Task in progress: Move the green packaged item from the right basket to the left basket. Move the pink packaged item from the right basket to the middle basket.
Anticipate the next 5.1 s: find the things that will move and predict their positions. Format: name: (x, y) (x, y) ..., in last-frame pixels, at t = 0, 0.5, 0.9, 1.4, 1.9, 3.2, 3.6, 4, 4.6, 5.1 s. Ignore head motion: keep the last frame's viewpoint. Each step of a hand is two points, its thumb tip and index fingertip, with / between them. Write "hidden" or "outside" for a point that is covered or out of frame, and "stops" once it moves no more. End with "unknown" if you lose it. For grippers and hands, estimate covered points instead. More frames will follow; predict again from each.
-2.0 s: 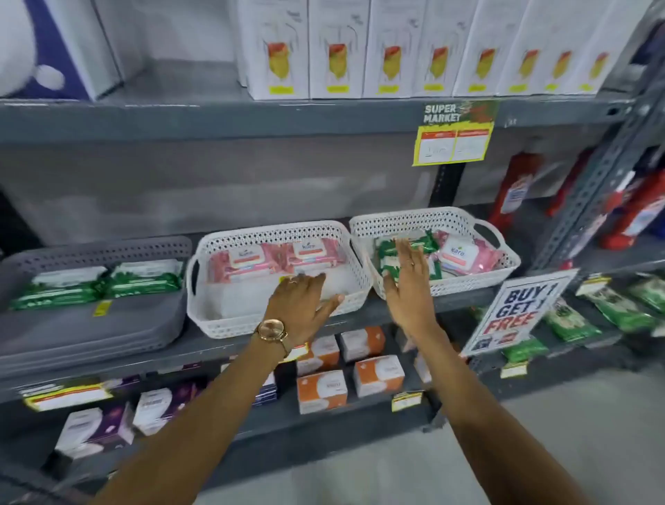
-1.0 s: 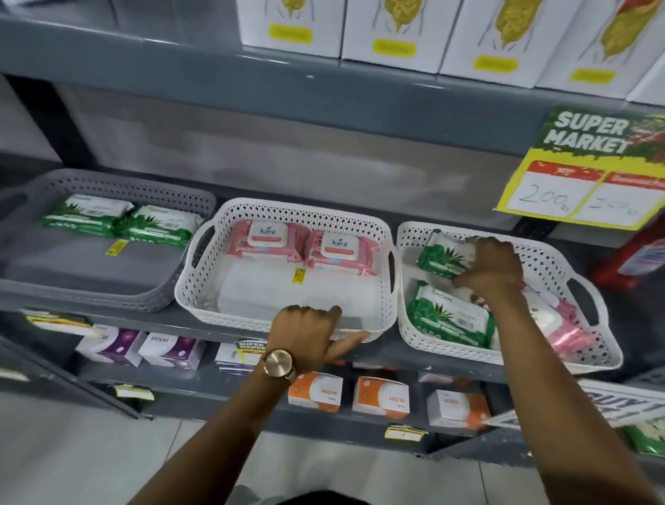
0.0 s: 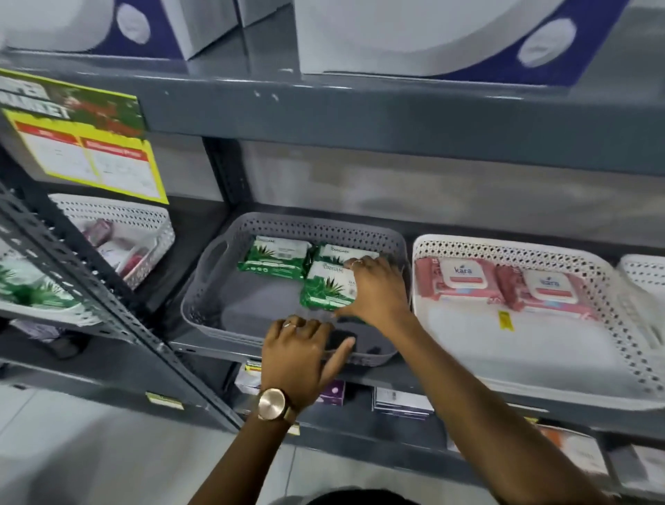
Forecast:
green wet wipes pack: (335, 286) (340, 301) stops
green wet wipes pack: outside outside outside outside outside (261, 292) stops
pink Kara wipes pack: outside outside outside outside outside outside outside outside outside (476, 310)
left hand: (347, 336)/(325, 340) (403, 351)/(378, 335) (604, 403)/(552, 396) (601, 398)/(547, 392) (553, 396)/(526, 387) (328, 349)/(316, 337) (561, 401)/(528, 374) (661, 408)/(608, 403) (608, 401)/(563, 392) (536, 387)/(487, 378)
right hand: (328, 316)/(347, 265) (404, 274)/(416, 252) outside outside outside (308, 270)/(331, 245) (574, 293)/(572, 271) outside outside (477, 339)/(479, 284)

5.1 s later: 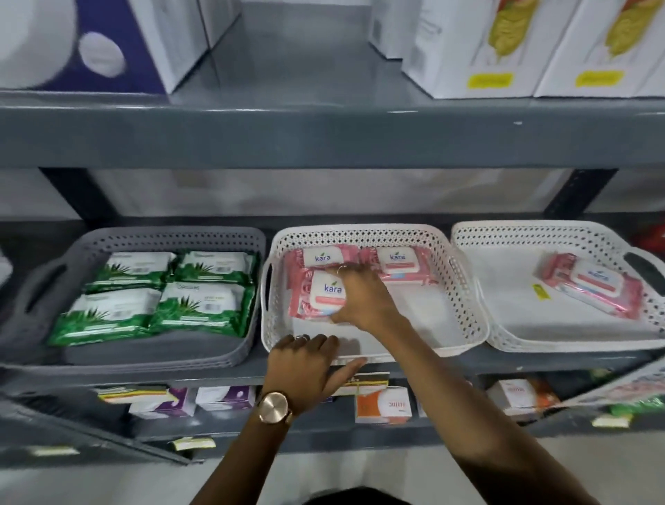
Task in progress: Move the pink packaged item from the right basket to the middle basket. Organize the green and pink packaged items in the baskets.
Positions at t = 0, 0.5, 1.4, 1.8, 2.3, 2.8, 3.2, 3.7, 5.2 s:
green wet wipes pack: (106, 315) (106, 315) (106, 315) (106, 315) (106, 315) (106, 315) (106, 315) (106, 315) (120, 323)
pink Kara wipes pack: (328, 294) (334, 298) (334, 298) (334, 298) (334, 298) (327, 309) (332, 313) (334, 317) (326, 319)
pink Kara wipes pack: (593, 284) (593, 284) (582, 288) (540, 285) (420, 287) (415, 312) (420, 311) (421, 314) (408, 315)
left hand: (360, 355)/(328, 355) (416, 356)/(375, 361) (466, 348)/(433, 352) (449, 354)/(420, 351) (418, 347)/(395, 347) (342, 324)/(354, 283) (351, 318)/(344, 272) (362, 284)/(350, 249) (134, 315)/(133, 279)
right hand: (325, 321)/(327, 269) (404, 278)/(416, 244) (568, 310)/(609, 285) (522, 301)/(547, 277) (419, 314)/(419, 258) (397, 320)/(387, 285) (398, 306)/(396, 275) (380, 280)/(388, 247) (170, 316)/(195, 283)

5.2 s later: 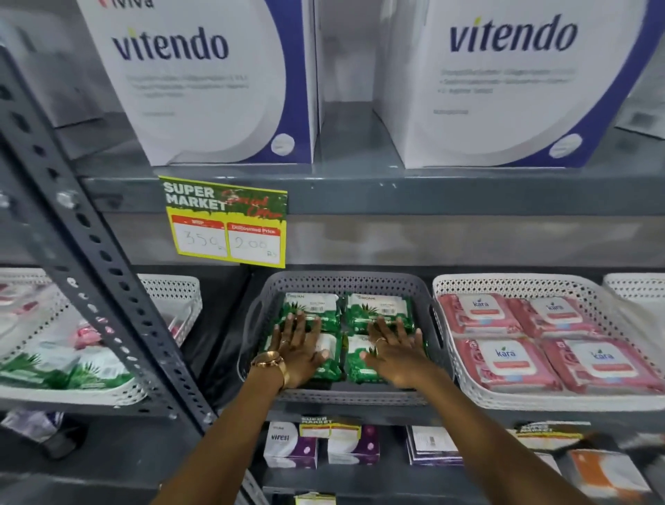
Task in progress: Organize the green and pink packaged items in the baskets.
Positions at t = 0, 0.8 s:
left hand: (324, 349)/(315, 316) (334, 318)/(325, 288)
right hand: (361, 351)/(370, 322) (351, 317)/(364, 292)

